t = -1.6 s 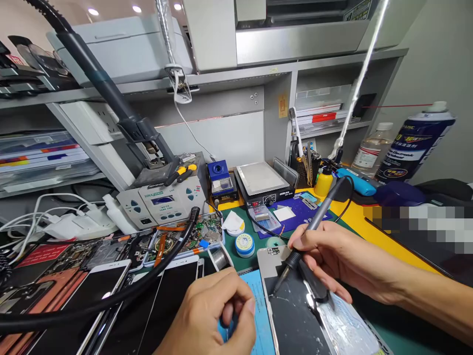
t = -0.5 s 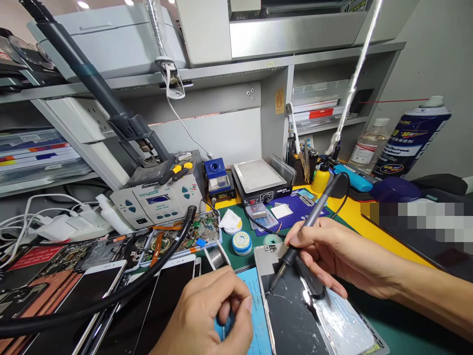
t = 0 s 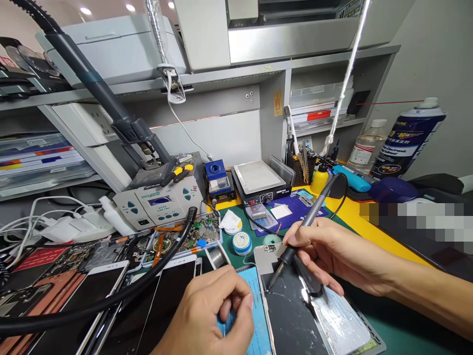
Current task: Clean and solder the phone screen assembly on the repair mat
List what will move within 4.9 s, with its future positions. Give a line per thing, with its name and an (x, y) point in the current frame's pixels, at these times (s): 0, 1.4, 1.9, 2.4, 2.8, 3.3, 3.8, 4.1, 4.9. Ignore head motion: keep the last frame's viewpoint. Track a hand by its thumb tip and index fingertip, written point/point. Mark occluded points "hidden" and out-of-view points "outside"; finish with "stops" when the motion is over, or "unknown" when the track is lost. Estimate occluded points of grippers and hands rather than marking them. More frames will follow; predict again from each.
grey soldering iron: (301, 233) (311, 221) (306, 229) stops
left hand: (243, 301)/(242, 319) (247, 286)/(240, 310) (243, 289)/(241, 312) (243, 290)/(241, 315) (240, 294)/(241, 314) (241, 292)/(243, 315) (254, 295)/(243, 303) (243, 294)/(245, 313) (243, 288)/(245, 312)
right hand: (287, 238)/(295, 249) (288, 237)/(291, 240) (294, 250)/(288, 246) stops

